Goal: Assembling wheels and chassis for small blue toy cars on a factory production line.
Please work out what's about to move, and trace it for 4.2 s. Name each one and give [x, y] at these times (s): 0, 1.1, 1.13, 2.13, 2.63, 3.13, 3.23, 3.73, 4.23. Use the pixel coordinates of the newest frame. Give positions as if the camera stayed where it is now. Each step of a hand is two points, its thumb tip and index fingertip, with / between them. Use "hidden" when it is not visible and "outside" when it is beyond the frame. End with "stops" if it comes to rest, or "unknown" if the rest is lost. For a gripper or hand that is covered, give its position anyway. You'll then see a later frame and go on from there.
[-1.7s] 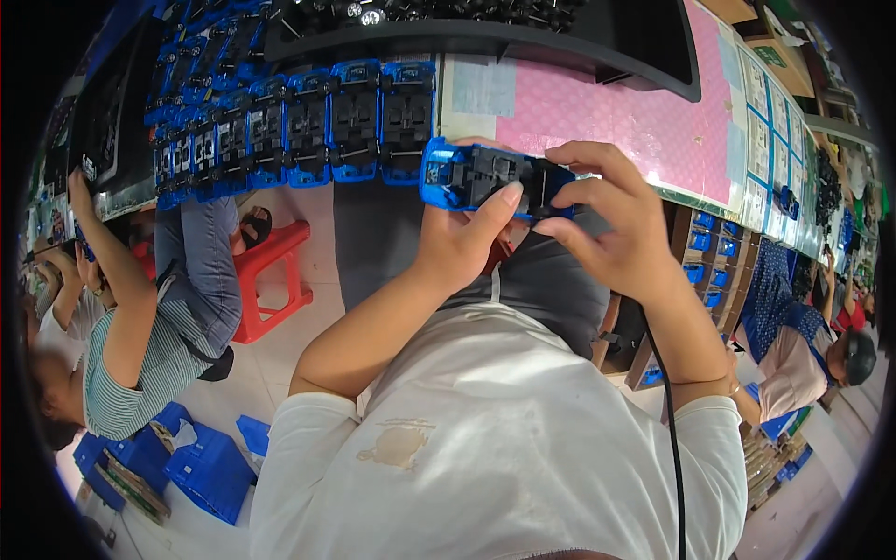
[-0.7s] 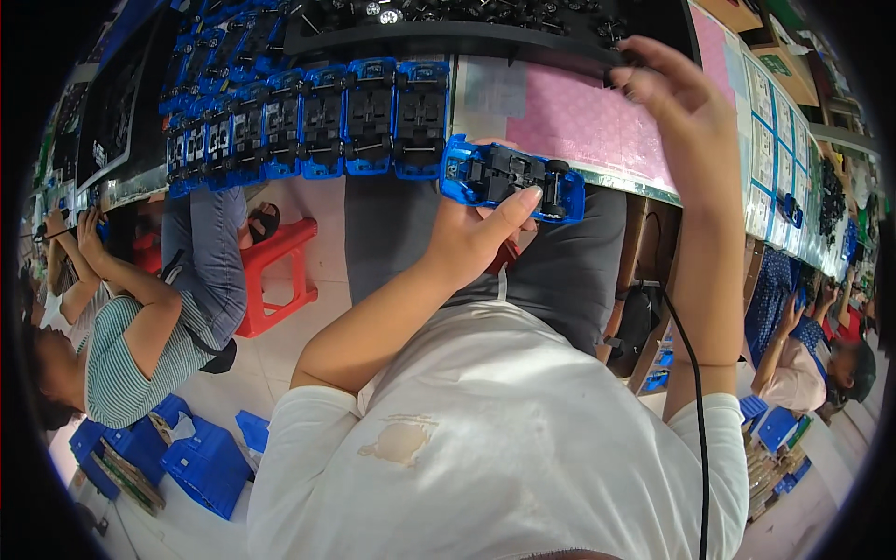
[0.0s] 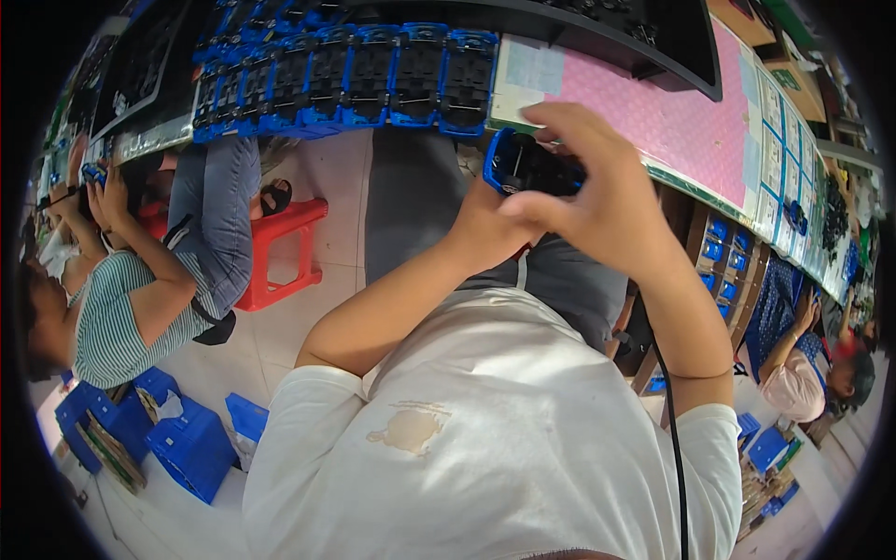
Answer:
blue toy car: [539, 168] [183, 125] [185, 119] stops
blue toy car: [795, 217] [795, 217] [795, 217] [795, 217] [785, 220] [620, 188] [584, 186] [535, 195] [534, 153]
axle with black wheels: hidden hidden hidden hidden hidden hidden hidden [651, 43] [566, 174]
left hand: [560, 209]/[554, 162] [179, 115]/[189, 115] [182, 109]/[193, 110] [371, 156]/[371, 132] [575, 216]/[586, 204] [635, 206]/[630, 169] [603, 199]/[602, 164] [551, 207]/[548, 177] [548, 164]/[551, 167]
right hand: [523, 198]/[541, 113] [675, 118]/[676, 111] [674, 120]/[675, 113] [704, 153]/[709, 145] [788, 236]/[798, 213] [662, 217]/[676, 178] [689, 115]/[701, 92] [656, 53]/[646, 32] [569, 206]/[585, 150]

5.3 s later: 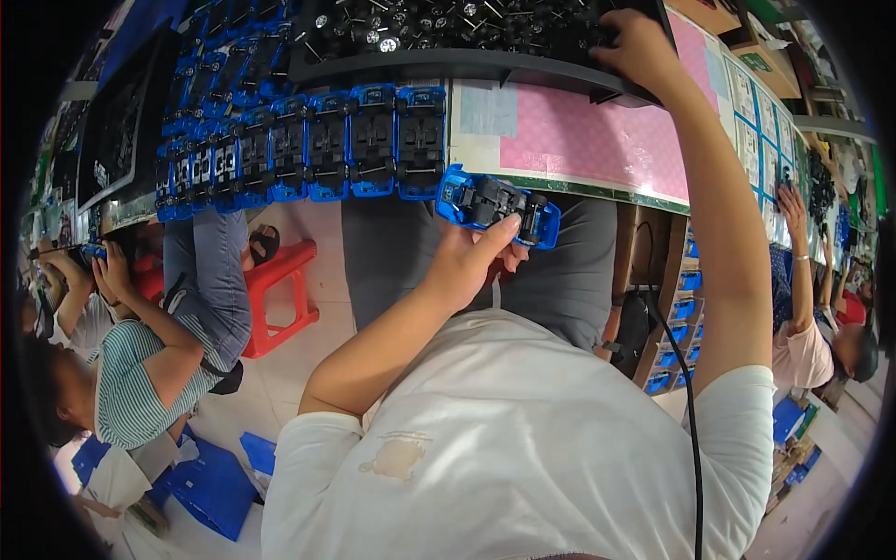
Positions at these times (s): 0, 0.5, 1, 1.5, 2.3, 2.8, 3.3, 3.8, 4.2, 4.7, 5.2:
blue toy car: [498, 209] [517, 220] [491, 258] [406, 262] [475, 142] [468, 143] stops
axle with black wheels: [533, 220] [537, 236] [540, 252] [450, 266] [478, 165] [478, 165] hidden hidden hidden hidden hidden
axle with black wheels: [602, 38] [498, 203] [493, 207] [409, 202] [478, 107] [478, 107] hidden hidden hidden hidden hidden
left hand: [513, 216]/[515, 215] [531, 245]/[537, 235] [514, 254]/[508, 217] [409, 242]/[410, 204] [429, 265]/[416, 239] [388, 236]/[384, 231] [423, 220]/[417, 217] [377, 257]/[370, 256] [372, 281]/[364, 280] [391, 250]/[382, 247] [372, 261]/[368, 255]
right hand: [608, 54]/[614, 24] [501, 238]/[512, 183] [554, 179]/[565, 150] [519, 229]/[506, 190] [489, 182]/[508, 135] [652, 212]/[654, 197] [587, 308]/[589, 320] [567, 210]/[574, 208] [548, 201]/[555, 198] [578, 216]/[582, 214] [589, 232]/[595, 231]

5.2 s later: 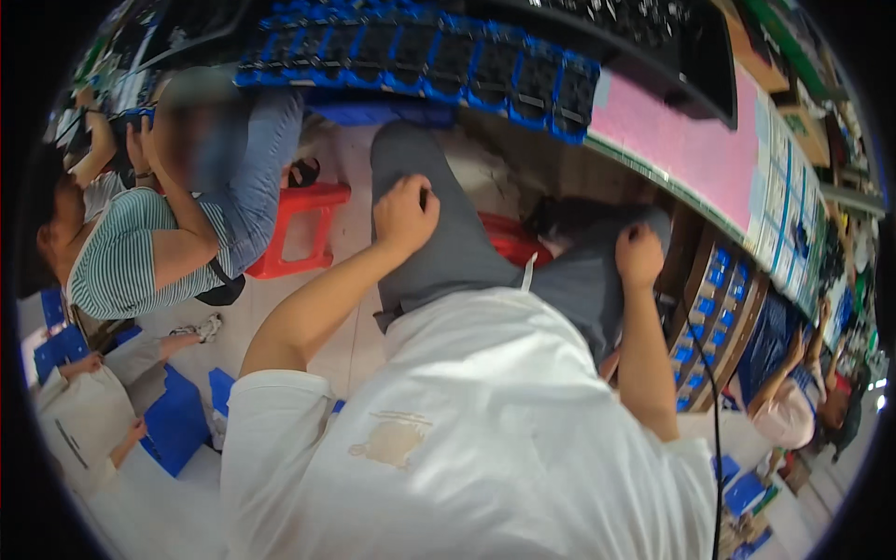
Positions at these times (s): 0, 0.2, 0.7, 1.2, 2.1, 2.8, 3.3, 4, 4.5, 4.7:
left hand: [431, 193]/[428, 187] [416, 205]/[412, 200] [403, 189]/[402, 182] [428, 168]/[428, 166] [404, 189]/[405, 183] [426, 182]/[429, 168] [392, 206]/[394, 188] [398, 179]/[398, 170] stops
right hand: [629, 229]/[634, 230] [625, 218]/[628, 219] [630, 213]/[634, 210] [625, 222]/[631, 220] [620, 213]/[626, 209] [634, 232]/[642, 226] [626, 221]/[636, 204] [621, 211]/[630, 205] stops

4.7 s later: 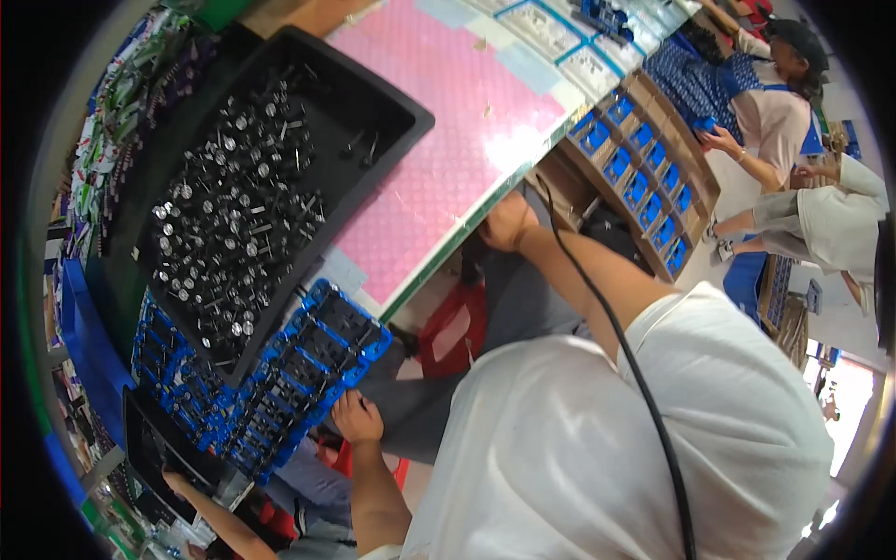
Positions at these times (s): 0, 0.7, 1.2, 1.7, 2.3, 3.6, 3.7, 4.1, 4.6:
blue toy car: [603, 27] [603, 27] [603, 27] [603, 27] [603, 27] [570, 37] [555, 59] [474, 157] [484, 193]
blue toy car: [605, 11] [605, 11] [605, 11] [605, 11] [605, 11] [556, 21] [538, 39] [456, 105] [474, 115]
left hand: [367, 402]/[360, 399] [366, 391]/[361, 391] [367, 390]/[362, 390] [369, 383]/[361, 379] [363, 386]/[357, 385] [362, 384]/[356, 386] [362, 379]/[356, 381] [363, 378]/[356, 379] [388, 362]/[385, 357]
right hand: [480, 228]/[484, 214] [482, 225]/[488, 214] [542, 255]/[538, 241] [539, 245]/[537, 235] [526, 261]/[519, 251] [550, 56]/[570, 21] [531, 82]/[554, 40] [454, 166]/[471, 102] [489, 187]/[508, 151]

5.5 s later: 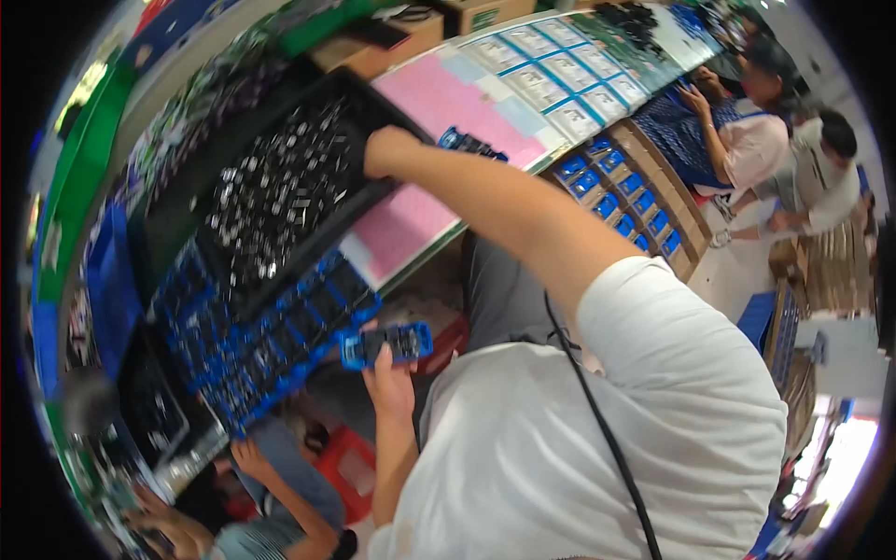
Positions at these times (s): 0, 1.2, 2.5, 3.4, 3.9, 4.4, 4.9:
blue toy car: [386, 344] [423, 334] [422, 351] [425, 349] [437, 329] [428, 312] [407, 301]
axle with black wheels: hidden [422, 295] [430, 326] [429, 323] [439, 293] [429, 279] [435, 298]
left hand: [386, 346]/[373, 323] [425, 346]/[409, 296] [426, 361]/[413, 315] [432, 359]/[416, 314] [451, 336]/[427, 290] [443, 319]/[423, 277] [416, 304]/[401, 279]
right hand: [379, 162]/[385, 158] [433, 316]/[432, 305] [436, 339]/[430, 330] [436, 330]/[434, 328] [447, 291]/[430, 280] [434, 279]/[431, 273] [450, 315]/[437, 274]

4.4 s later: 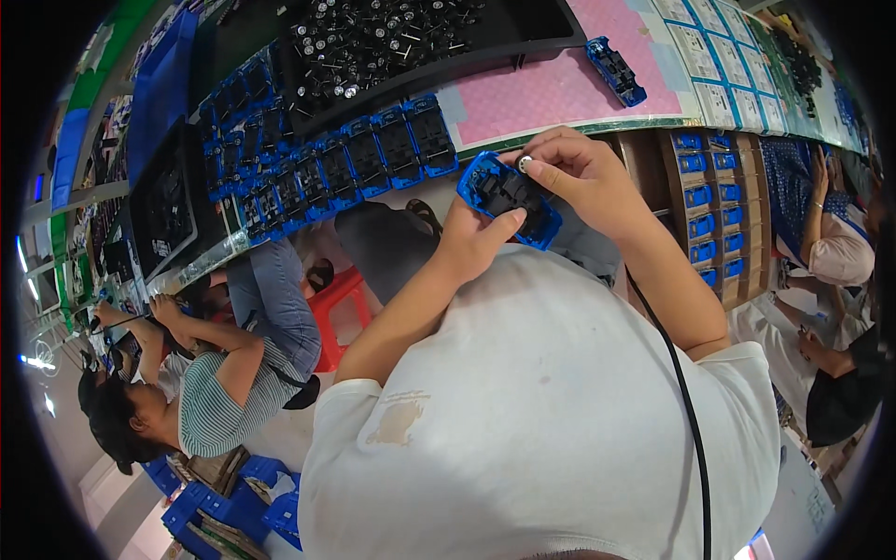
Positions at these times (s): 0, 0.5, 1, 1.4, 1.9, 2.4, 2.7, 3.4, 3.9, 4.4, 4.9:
blue toy car: [510, 200] [490, 178] [472, 172] [469, 181] [475, 169] [484, 187] [474, 210] [451, 216] [454, 222] [449, 222] [447, 216]
axle with black wheels: [525, 167] [521, 189] [504, 180] [499, 189] [509, 178] [502, 193] [498, 202] [488, 226] [489, 231] [484, 232] [478, 216]
axle with black wheels: hidden hidden hidden [486, 17] [485, 114] [460, 188] [456, 201] [421, 209] [421, 217] [420, 213] [415, 214]
left hand: [521, 214]/[517, 162] [496, 186]/[489, 153] [475, 174]/[472, 148] [469, 186]/[466, 158] [485, 175]/[479, 146] [510, 211]/[500, 179] [490, 217]/[481, 183] [464, 223]/[450, 183] [471, 237]/[455, 193] [463, 221]/[461, 199] [456, 221]/[457, 204]
right hand: [532, 170]/[528, 162] [528, 214]/[535, 165] [509, 114]/[511, 71] [488, 26]/[480, 16] [487, 133]/[503, 110] [466, 221]/[475, 176] [483, 222]/[491, 181] [490, 258]/[484, 202] [502, 237]/[484, 211] [503, 248]/[484, 209] [477, 244]/[474, 191]

